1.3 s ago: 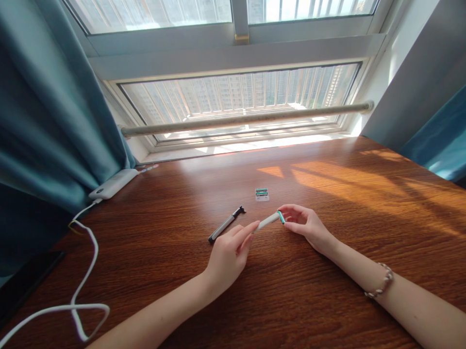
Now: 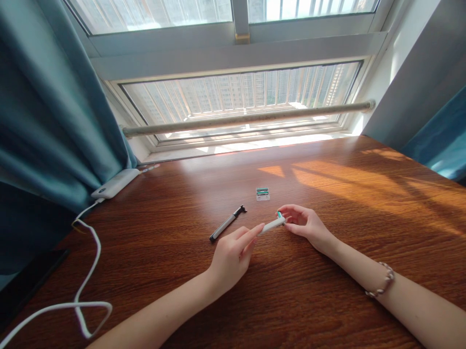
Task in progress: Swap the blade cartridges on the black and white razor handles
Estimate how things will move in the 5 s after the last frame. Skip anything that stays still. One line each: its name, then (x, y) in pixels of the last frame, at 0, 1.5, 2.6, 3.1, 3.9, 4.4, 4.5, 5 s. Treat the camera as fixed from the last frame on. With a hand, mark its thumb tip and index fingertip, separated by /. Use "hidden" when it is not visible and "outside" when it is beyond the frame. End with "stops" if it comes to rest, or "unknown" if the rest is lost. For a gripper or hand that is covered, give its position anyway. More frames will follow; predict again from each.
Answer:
white toothbrush with dark bristles: (261, 232) (246, 249) (254, 238) (253, 230) (256, 236) (260, 242) stops
black and green blade cartridge: (281, 217) (267, 251) (272, 238) (280, 226) (285, 217) (282, 222) stops
left hand: (254, 241)/(264, 226) (265, 248)/(257, 254) (260, 236)/(270, 249) (255, 234)/(255, 246) (259, 239)/(258, 253) (262, 245)/(255, 258) stops
right hand: (283, 227)/(279, 212) (275, 264)/(265, 241) (274, 251)/(271, 230) (281, 238)/(278, 220) (290, 221)/(281, 213) (290, 222)/(277, 219) stops

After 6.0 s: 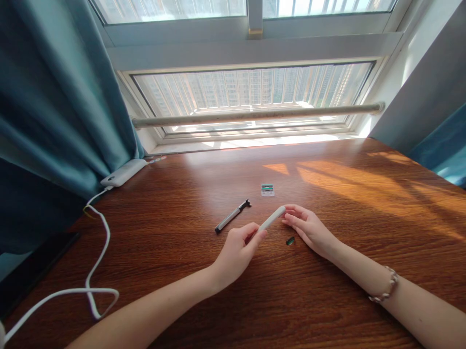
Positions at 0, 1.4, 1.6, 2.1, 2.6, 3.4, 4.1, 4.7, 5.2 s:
black and green blade cartridge: (290, 241) (283, 216) (283, 216) (289, 215) (290, 213) (294, 216) (291, 220) (289, 221) (291, 212)
right hand: (286, 217)/(282, 210) (287, 223)/(279, 212) (285, 223)/(279, 209) (289, 220)/(284, 210) (290, 218)/(285, 207) (291, 220)/(298, 191) (289, 224)/(293, 196) (288, 223)/(290, 199) (296, 209)/(295, 205)

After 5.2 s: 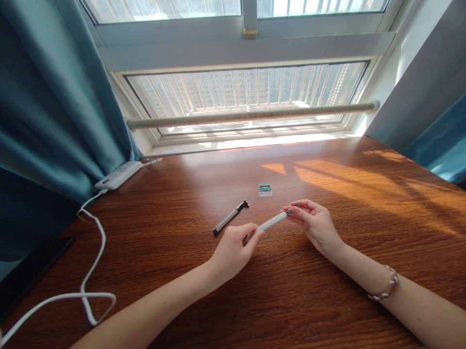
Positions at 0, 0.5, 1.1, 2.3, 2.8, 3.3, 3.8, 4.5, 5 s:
white toothbrush with dark bristles: (261, 229) (260, 231) (258, 231) (293, 217) stops
black and green blade cartridge: (289, 212) (293, 208) (295, 205) (308, 193) (293, 217) (277, 222) (278, 229) (283, 223) (284, 221)
left hand: (262, 233)/(260, 243) (262, 234)/(257, 244) (263, 237)/(263, 240) (294, 209)/(289, 203) (285, 206)/(297, 218) (271, 208)/(284, 223) (274, 211)/(287, 231) (282, 223)/(290, 231) (278, 215)/(284, 228)
right hand: (294, 209)/(293, 205) (299, 204)/(297, 204) (295, 206)/(294, 197) (305, 196)/(303, 191) (293, 219)/(291, 210) (285, 240)/(280, 217) (284, 243)/(277, 216) (284, 235)/(282, 214) (286, 231)/(284, 213)

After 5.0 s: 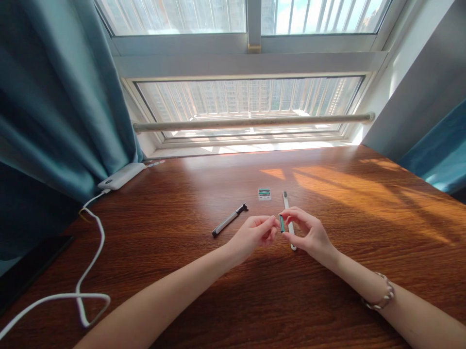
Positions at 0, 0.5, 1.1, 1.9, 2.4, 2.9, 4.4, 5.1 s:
black and silver razor handle: (229, 220) (229, 217) (257, 224) (254, 233) (251, 232) (252, 232) (265, 244) (266, 246)
black and green blade cartridge: (282, 223) (278, 193) (275, 201) (269, 210) (266, 214) (269, 215) (276, 213) (277, 215)
left hand: (276, 217)/(281, 230) (240, 213)/(235, 214) (272, 217)/(269, 221) (263, 214)/(264, 227) (262, 213)/(260, 230) (265, 215)/(264, 229) (274, 226)/(280, 250) (275, 228)/(279, 252)
right hand: (283, 233)/(281, 216) (285, 194)/(278, 198) (284, 201)/(271, 203) (278, 211)/(261, 211) (274, 218)/(260, 215) (275, 218)/(258, 216) (286, 219)/(267, 210) (288, 221)/(264, 213)

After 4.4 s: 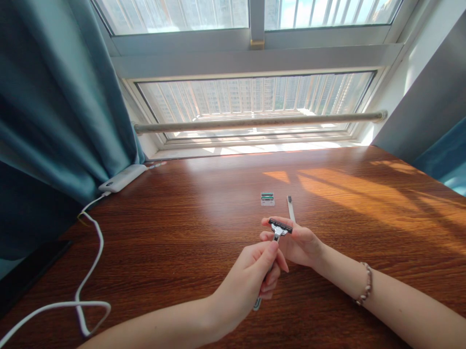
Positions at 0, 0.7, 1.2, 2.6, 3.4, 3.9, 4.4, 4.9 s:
black and silver razor handle: (269, 265) (270, 267) (269, 270) (268, 270) (266, 270) (266, 270) (262, 254) (258, 245)
black and green blade cartridge: (280, 226) (282, 228) (282, 228) (280, 228) (277, 229) (280, 230) (276, 218) (260, 210)
left hand: (278, 241)/(286, 270) (280, 245)/(285, 273) (279, 243)/(284, 274) (277, 241)/(283, 267) (270, 240)/(280, 265) (272, 242)/(281, 266) (274, 234)/(269, 244) (261, 220)/(269, 228)
right hand: (292, 234)/(271, 221) (295, 236)/(268, 225) (293, 236)/(267, 225) (292, 237)/(268, 227) (289, 236)/(270, 226) (291, 243)/(270, 232) (282, 227)/(270, 218) (278, 252)/(289, 266)

